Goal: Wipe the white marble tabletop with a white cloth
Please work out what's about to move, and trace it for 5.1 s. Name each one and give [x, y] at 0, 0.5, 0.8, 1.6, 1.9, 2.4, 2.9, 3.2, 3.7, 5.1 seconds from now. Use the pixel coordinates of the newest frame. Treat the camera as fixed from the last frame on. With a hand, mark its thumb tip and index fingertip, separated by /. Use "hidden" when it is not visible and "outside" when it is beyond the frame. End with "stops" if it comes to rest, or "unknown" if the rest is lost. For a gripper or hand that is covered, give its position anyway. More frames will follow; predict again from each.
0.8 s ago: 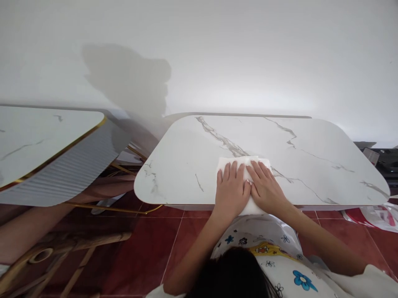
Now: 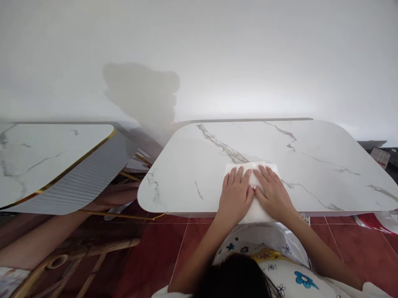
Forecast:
white cloth: [252, 189] [267, 186] [264, 171] [257, 135] [256, 129] [255, 128] [260, 128] [261, 132] [267, 146] [275, 188]
left hand: [249, 185]/[249, 171] [266, 182]/[266, 169] [262, 167]/[264, 156] [254, 130]/[256, 124] [253, 124]/[255, 119] [254, 122]/[255, 117] [259, 122]/[261, 118] [261, 125]/[263, 120] [265, 138]/[269, 131] [275, 183]/[275, 166]
right hand: [255, 186]/[252, 171] [271, 182]/[266, 167] [268, 167]/[264, 155] [259, 130]/[258, 124] [257, 125]/[256, 120] [257, 123]/[255, 118] [262, 124]/[259, 118] [264, 127]/[261, 121] [269, 139]/[265, 132] [280, 184]/[272, 164]

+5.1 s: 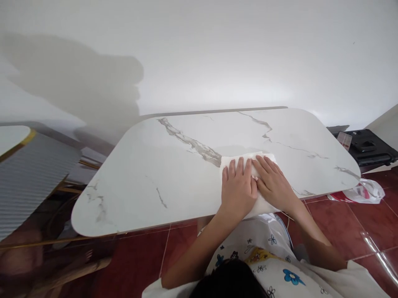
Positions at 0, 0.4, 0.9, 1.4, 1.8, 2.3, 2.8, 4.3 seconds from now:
white cloth: [252, 183] [259, 181] [258, 166] [250, 139] [246, 125] [246, 120] [252, 121] [269, 158]
left hand: [251, 177]/[252, 159] [261, 176]/[258, 159] [255, 161]/[255, 147] [248, 132]/[251, 126] [244, 119]/[248, 114] [243, 114]/[246, 110] [252, 113]/[252, 109] [271, 153]/[266, 140]
right hand: [257, 178]/[248, 158] [265, 176]/[256, 158] [261, 160]/[254, 147] [253, 132]/[247, 125] [250, 120]/[243, 114] [248, 115]/[243, 110] [256, 114]/[251, 109] [272, 151]/[265, 140]

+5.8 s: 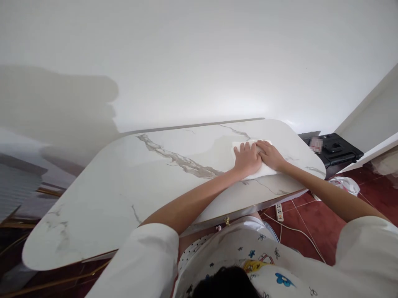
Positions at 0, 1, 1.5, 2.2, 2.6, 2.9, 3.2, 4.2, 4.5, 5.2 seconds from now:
white cloth: [257, 160] [242, 131] [244, 130] [251, 128] [253, 133] [258, 139] [263, 148] [277, 176] [283, 174] [280, 161]
left hand: [256, 155]/[255, 148] [243, 123]/[242, 120] [246, 124]/[244, 121] [253, 122]/[251, 120] [256, 126]/[254, 123] [260, 133]/[257, 128] [265, 141]/[261, 135] [282, 175]/[273, 158] [291, 173]/[280, 156] [287, 157]/[278, 145]
right hand: [259, 154]/[251, 147] [246, 123]/[240, 119] [248, 124]/[242, 120] [254, 122]/[248, 119] [257, 126]/[251, 122] [260, 131]/[254, 127] [265, 139]/[259, 134] [281, 170]/[271, 157] [289, 168]/[279, 156] [284, 153]/[276, 145]

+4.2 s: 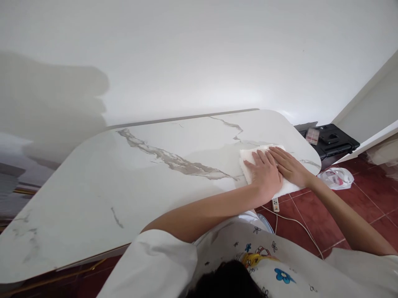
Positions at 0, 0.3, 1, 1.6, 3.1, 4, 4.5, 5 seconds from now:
white cloth: [271, 171] [278, 169] [275, 155] [264, 135] [251, 120] [264, 129] [274, 145] [285, 161]
left hand: [276, 170]/[267, 152] [286, 168]/[274, 150] [282, 151]/[272, 138] [266, 128]/[262, 122] [255, 113]/[252, 111] [268, 122]/[262, 118] [280, 138]/[274, 131] [292, 157]/[283, 143]
right hand: [275, 165]/[265, 151] [283, 163]/[273, 150] [278, 147]/[270, 138] [265, 127]/[258, 123] unknown

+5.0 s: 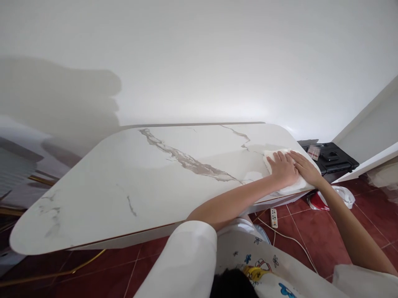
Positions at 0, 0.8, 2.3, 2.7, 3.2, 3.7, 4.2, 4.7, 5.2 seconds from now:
white cloth: [287, 171] [291, 163] [268, 132] [268, 132] [268, 132] [275, 138] [283, 147] [291, 163] [291, 173]
left hand: [295, 167]/[287, 155] [300, 160]/[293, 150] [272, 126]/[269, 123] [272, 126]/[268, 123] [273, 127]/[268, 123] [281, 133]/[276, 128] [289, 143]/[284, 137] [299, 158]/[291, 148] [300, 168]/[293, 156]
right hand: [293, 165]/[284, 156] [298, 158]/[290, 151] [273, 126]/[267, 123] [273, 126]/[267, 123] [273, 127]/[268, 123] [281, 133]/[276, 128] [289, 142]/[282, 136] [297, 156]/[290, 149] [298, 165]/[290, 155]

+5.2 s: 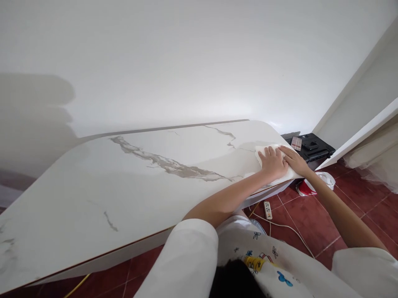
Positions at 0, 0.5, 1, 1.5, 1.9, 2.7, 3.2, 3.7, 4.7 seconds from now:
white cloth: [277, 164] [274, 163] [261, 146] [252, 135] [247, 131] [246, 129] [238, 130] [242, 137] [262, 167]
left hand: [285, 159]/[277, 148] [280, 157]/[272, 147] [265, 140]/[262, 135] [256, 129]/[254, 126] [252, 124]/[250, 122] [249, 123]/[247, 120] [242, 124]/[241, 121] [246, 132]/[242, 127] [268, 161]/[262, 150]
right hand: [283, 156]/[275, 148] [278, 154]/[270, 146] [266, 139]/[260, 133] [258, 129]/[252, 124] [253, 124]/[248, 121] [251, 123]/[247, 119] [244, 124]/[239, 120] [247, 130]/[241, 125] [269, 157]/[261, 148]

